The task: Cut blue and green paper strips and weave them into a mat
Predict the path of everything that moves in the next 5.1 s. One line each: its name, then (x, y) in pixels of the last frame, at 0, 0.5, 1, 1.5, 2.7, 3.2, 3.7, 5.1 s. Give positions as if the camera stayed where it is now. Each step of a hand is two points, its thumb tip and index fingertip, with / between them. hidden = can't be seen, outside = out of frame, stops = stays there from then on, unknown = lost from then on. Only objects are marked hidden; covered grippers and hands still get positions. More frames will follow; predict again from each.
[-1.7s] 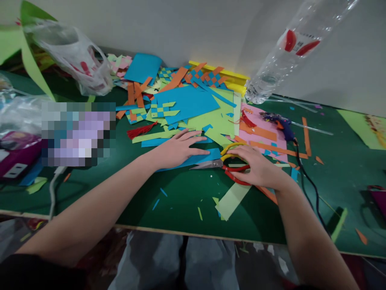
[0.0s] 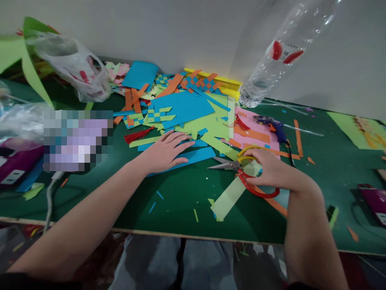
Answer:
scissors with red and yellow handles: (241, 168) (214, 169) (210, 170) (210, 170) (212, 173) (205, 174) (200, 177) (215, 181)
blue paper strip: (198, 145) (198, 146) (194, 144) (193, 144) (196, 147) (197, 147) (198, 146) (188, 147)
blue paper strip: (187, 159) (188, 158) (183, 162) (183, 162) (187, 165) (187, 166) (187, 167) (189, 164)
right hand: (245, 177)/(241, 157) (220, 180)/(216, 160) (217, 179)/(213, 160) (218, 176)/(212, 160) (219, 180)/(214, 164) (214, 181)/(209, 164) (208, 185)/(201, 168) (224, 186)/(216, 171)

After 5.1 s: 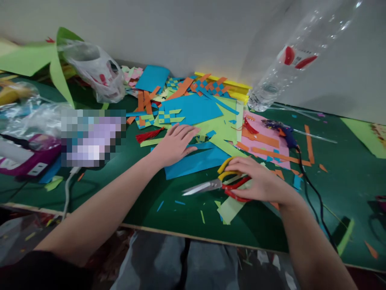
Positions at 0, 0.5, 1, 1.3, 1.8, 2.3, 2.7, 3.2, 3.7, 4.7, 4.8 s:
scissors with red and yellow handles: (223, 184) (246, 142) (244, 142) (244, 143) (247, 143) stops
blue paper strip: (196, 148) (201, 150) (198, 147) (205, 129) (171, 116) (179, 138) (183, 140) (171, 129) (165, 126) (184, 137) (189, 138)
left hand: (196, 147)/(199, 130) (201, 167)/(197, 155) (193, 150)/(191, 156) (186, 136)/(187, 138) (185, 133)/(180, 130) (203, 152)/(201, 135) (206, 156)/(203, 142) (201, 145)/(195, 142) (206, 152)/(201, 150) (175, 121)/(170, 121) (172, 119)/(166, 118)
right hand: (231, 189)/(224, 174) (249, 152)/(258, 141) (243, 153)/(243, 141) (250, 152)/(246, 141) (197, 151)/(201, 142) (216, 148)/(212, 145) (216, 150)/(211, 148) (204, 162)/(207, 152) (209, 158)/(207, 155) (212, 156)/(215, 159) (219, 153)/(222, 155)

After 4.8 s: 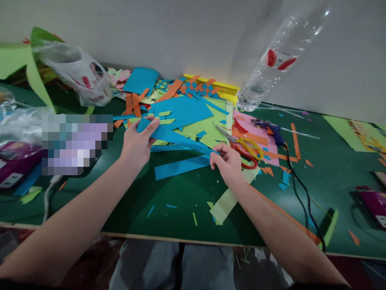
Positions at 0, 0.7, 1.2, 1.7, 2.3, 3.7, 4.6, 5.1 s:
blue paper strip: (178, 139) (223, 161) (226, 156) (232, 156) (240, 154) (242, 154) (235, 143) (222, 142)
left hand: (160, 121)/(154, 120) (195, 147)/(193, 147) (197, 153)/(191, 143) (199, 155)/(193, 145) (198, 155)/(191, 148) (198, 156)/(195, 157) (197, 152)/(191, 156) (191, 146)/(186, 153)
right hand: (209, 153)/(212, 155) (194, 163)/(198, 149) (207, 151)/(206, 143) (200, 155)/(200, 156) (204, 151)/(208, 161) (204, 152)/(209, 163) (219, 142)/(220, 149) (226, 138)/(225, 144)

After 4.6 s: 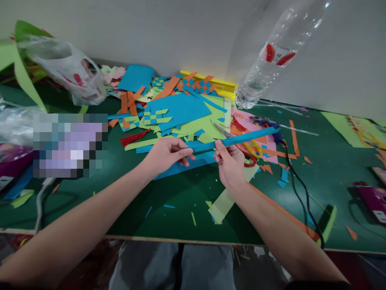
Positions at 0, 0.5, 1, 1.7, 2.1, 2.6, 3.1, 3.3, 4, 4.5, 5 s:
blue paper strip: (233, 141) (220, 140) (198, 133) (170, 139) (160, 133) (162, 134) (168, 133) (175, 135) (218, 144) (237, 152) (240, 152)
left hand: (195, 151)/(188, 156) (189, 145)/(183, 153) (169, 127)/(167, 136) (136, 112)/(133, 127) (196, 153)/(191, 154) (193, 151)/(187, 155) (191, 147)/(185, 152) (175, 132)/(169, 137) (186, 140)/(179, 144) (195, 155)/(193, 158) (196, 155)/(192, 158)
right hand: (217, 140)/(218, 147) (224, 136)/(224, 142) (227, 135)/(227, 143) (199, 153)/(201, 156) (198, 154)/(200, 157) (196, 157)/(198, 160) (198, 156)/(200, 159) (201, 154)/(206, 157) (216, 143)/(218, 141) (199, 154)/(203, 160) (198, 154)/(203, 161)

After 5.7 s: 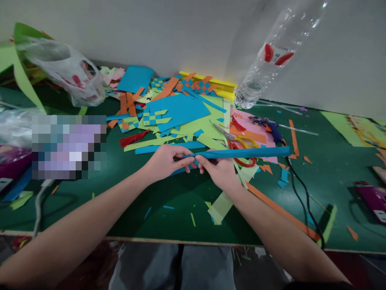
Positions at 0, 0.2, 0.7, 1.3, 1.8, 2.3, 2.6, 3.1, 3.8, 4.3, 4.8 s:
scissors with red and yellow handles: (234, 140) (234, 140) (234, 140) (234, 140) (234, 140) (234, 140) (234, 140) (234, 140) (234, 140) (246, 135) (243, 143)
blue paper strip: (242, 153) (235, 149) (227, 143) (209, 137) (194, 128) (183, 154) (191, 152) (182, 151) (186, 149) stops
left hand: (196, 160)/(196, 163) (193, 158)/(192, 161) (191, 154)/(189, 157) (182, 147)/(180, 151) (165, 127)/(165, 118) (157, 131)/(156, 132) (189, 159)/(198, 152) (182, 153)/(189, 149) (184, 160)/(189, 155) (188, 162)/(196, 151) (186, 156)/(195, 150)
right hand: (195, 156)/(202, 164) (200, 152)/(202, 159) (209, 145)/(209, 152) (238, 128)/(238, 138) (235, 129)/(234, 140) (211, 142)/(216, 154) (216, 141)/(217, 148) (241, 146)/(246, 140) (238, 150)/(241, 141) (243, 147)/(253, 133) (239, 158)/(246, 140)

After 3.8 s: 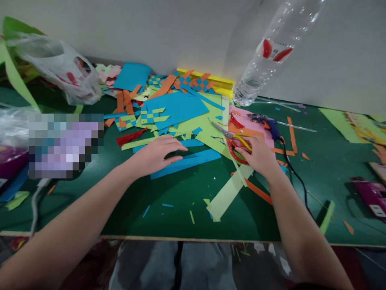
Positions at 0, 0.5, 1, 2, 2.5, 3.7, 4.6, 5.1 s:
scissors with red and yellow handles: (233, 138) (244, 132) (241, 140) (227, 158) (227, 157) (227, 161) (231, 154) (232, 149)
blue paper strip: (186, 163) (186, 163) (186, 163) (184, 163) (185, 164) (185, 164) (185, 157) (183, 152)
left hand: (182, 158)/(187, 153) (187, 160)/(194, 149) (185, 154)/(193, 148) (179, 153)/(196, 152) (178, 154)/(198, 156) (179, 154)/(198, 156) (182, 154)/(193, 149) (182, 155)/(184, 149)
right hand: (236, 147)/(240, 139) (241, 145)/(251, 130) (237, 155)/(245, 137) (234, 165)/(229, 148) (236, 164)/(228, 148) (234, 167)/(228, 152) (237, 162)/(233, 147) (239, 158)/(236, 143)

